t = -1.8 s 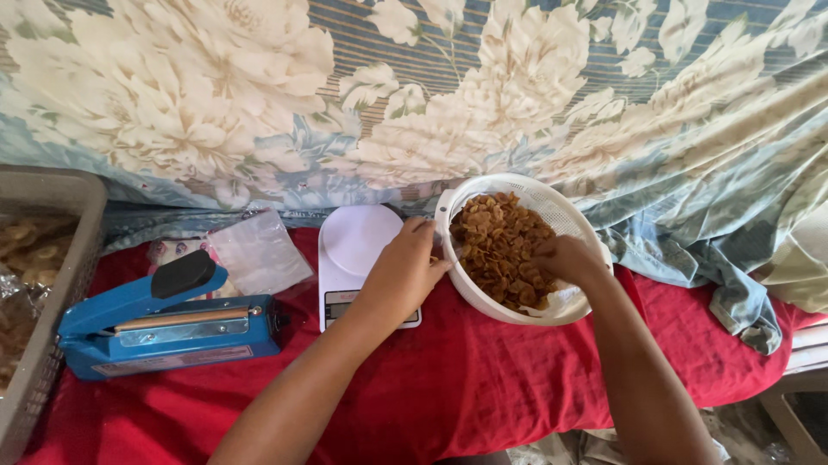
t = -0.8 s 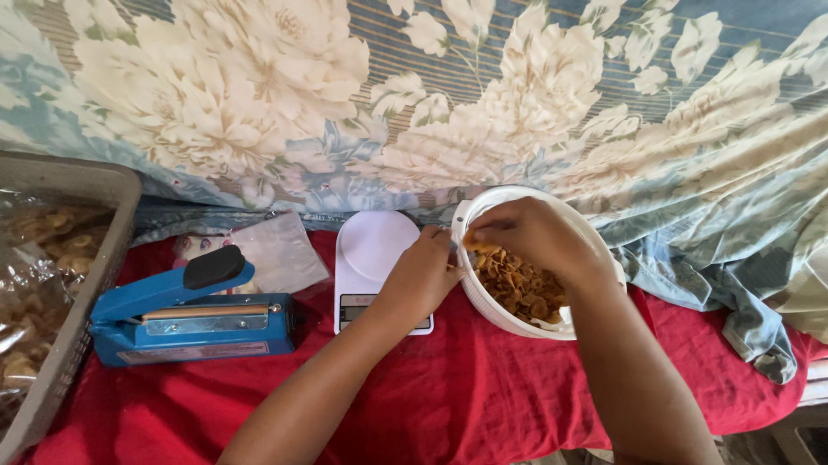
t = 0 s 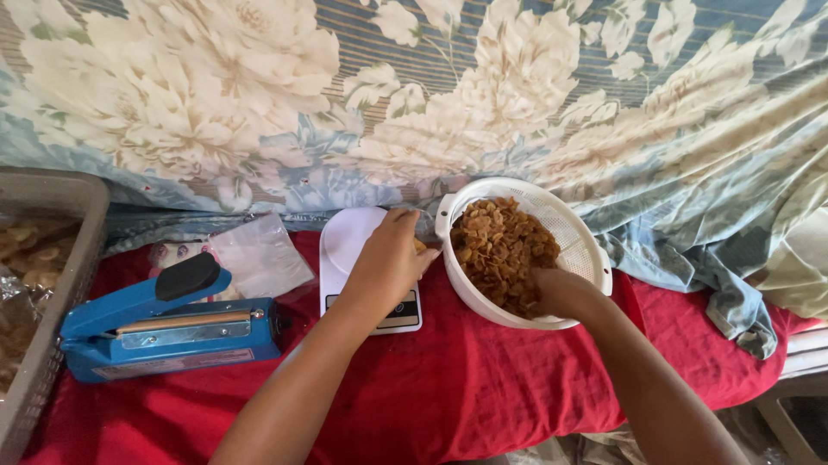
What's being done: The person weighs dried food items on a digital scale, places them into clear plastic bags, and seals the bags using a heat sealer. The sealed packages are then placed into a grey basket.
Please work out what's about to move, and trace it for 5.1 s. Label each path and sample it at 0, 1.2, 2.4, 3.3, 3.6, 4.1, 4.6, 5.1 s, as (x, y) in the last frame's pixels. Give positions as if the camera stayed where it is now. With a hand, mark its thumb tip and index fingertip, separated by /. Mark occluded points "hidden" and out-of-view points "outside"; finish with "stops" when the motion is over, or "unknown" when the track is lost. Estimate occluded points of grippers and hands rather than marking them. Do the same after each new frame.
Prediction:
white paper liner: (550, 319) (550, 319) (526, 261) (532, 295) (527, 224) (544, 272) (523, 267) (523, 267)
pile of golden dried chips: (502, 251) (502, 251) (485, 235) (495, 247) (472, 230) (485, 235) stops
left hand: (433, 253)/(416, 214) (441, 264)/(433, 231) (434, 251)/(423, 215) (435, 255)/(418, 212) (437, 252)/(422, 213) (438, 257)/(428, 224) stops
right hand: (529, 315)/(533, 292) (458, 223)/(455, 221) (540, 218)/(520, 208) (547, 287)/(531, 270) (563, 206)/(550, 197) (566, 320)/(549, 308) (518, 244)/(523, 232) (512, 247)/(506, 248)

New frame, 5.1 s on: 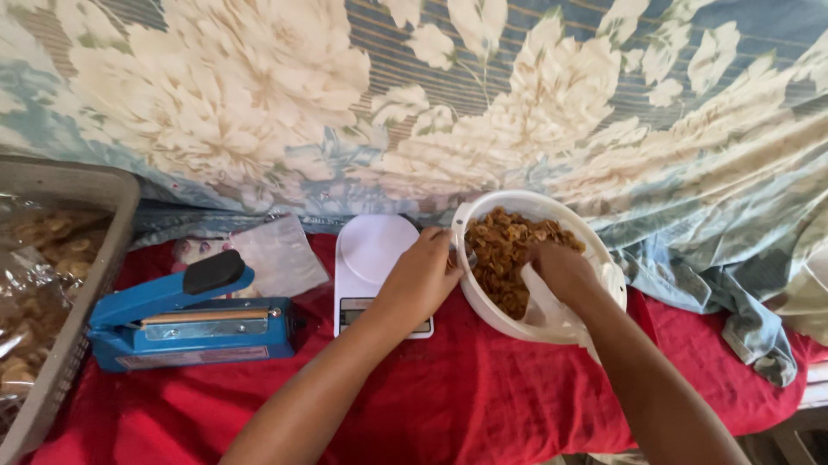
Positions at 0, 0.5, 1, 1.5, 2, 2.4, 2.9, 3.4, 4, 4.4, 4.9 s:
small clear plastic bag of chips: (454, 256) (450, 251) (439, 237) (441, 236) (442, 240) (444, 242) (444, 243) (444, 251) (445, 251) (444, 245) (448, 251)
left hand: (460, 269)/(455, 239) (456, 264)/(448, 234) (441, 254)/(430, 214) (440, 253)/(431, 216) (439, 258)/(436, 222) (444, 255)/(438, 220) (443, 259)/(438, 226) (444, 260)/(442, 228) (450, 259)/(447, 232) (444, 255)/(441, 222) (445, 260)/(443, 229)
right hand: (532, 265)/(526, 265) (501, 238)/(503, 234) (496, 260)/(502, 251) (551, 276)/(556, 275) (541, 275)/(541, 259) (551, 276)/(547, 268) (545, 280)/(548, 279) (549, 278)/(548, 274) (470, 236)/(464, 222) (555, 261)/(549, 264) (538, 244)/(536, 238)

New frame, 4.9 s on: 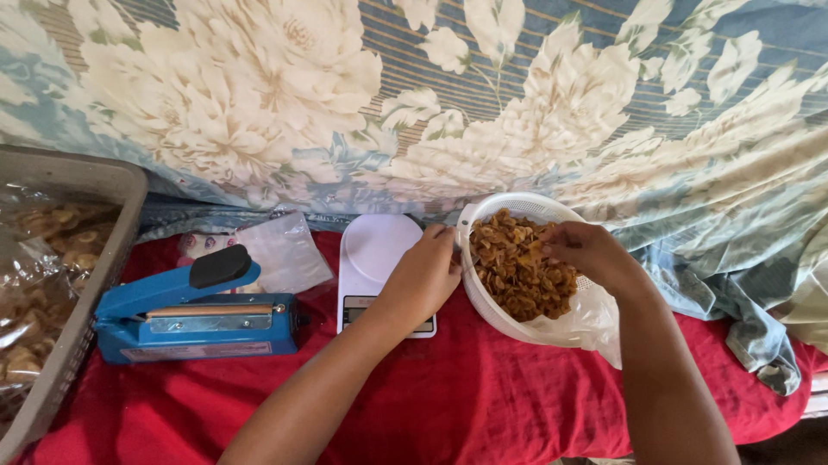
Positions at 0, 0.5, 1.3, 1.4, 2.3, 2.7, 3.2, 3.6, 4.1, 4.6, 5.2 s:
small clear plastic bag of chips: (457, 256) (457, 260) (448, 253) (448, 253) (454, 260) (455, 262) (456, 262) (451, 265) (426, 278) (436, 258) (437, 257)
left hand: (454, 266)/(453, 234) (460, 265)/(456, 235) (453, 263)/(443, 228) (455, 261)/(446, 228) (461, 270)/(452, 239) (462, 268)/(455, 236) (459, 273)/(454, 237) (459, 277)/(460, 254) (416, 269)/(433, 260) (420, 251)/(435, 234) (419, 250)/(433, 229)
right hand: (547, 250)/(545, 244) (502, 237)/(499, 231) (537, 227)/(535, 219) (511, 229)/(511, 216) (538, 241)/(536, 234) (552, 243)/(552, 240) (542, 242)/(550, 237) (474, 240)/(468, 229) (461, 278)/(460, 277) (533, 223)/(531, 216) (532, 242)/(529, 235)

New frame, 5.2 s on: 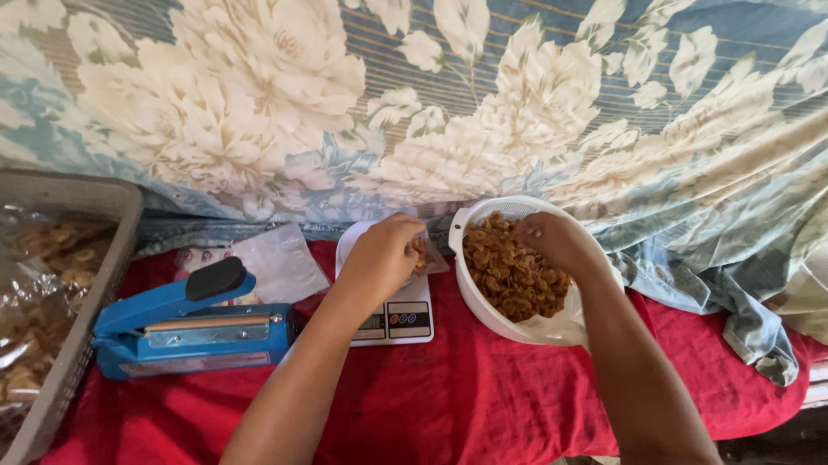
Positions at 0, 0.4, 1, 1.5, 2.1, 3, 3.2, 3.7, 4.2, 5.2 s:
left hand: (408, 247)/(421, 227) (409, 248)/(420, 228) (407, 247)/(421, 226) (411, 249)/(420, 228) (421, 261)/(430, 232) (419, 253)/(427, 222) (421, 260)/(426, 229) (420, 257)/(426, 227) (417, 253)/(425, 226) (422, 262)/(431, 234)
right hand: (520, 238)/(517, 232) (529, 237)/(523, 228) (523, 250)/(516, 236) (533, 233)/(524, 225) (479, 220)/(468, 206) (533, 231)/(528, 223) (528, 228)/(529, 221) (544, 253)/(538, 239) (523, 239)/(527, 236) (499, 254)/(495, 251)

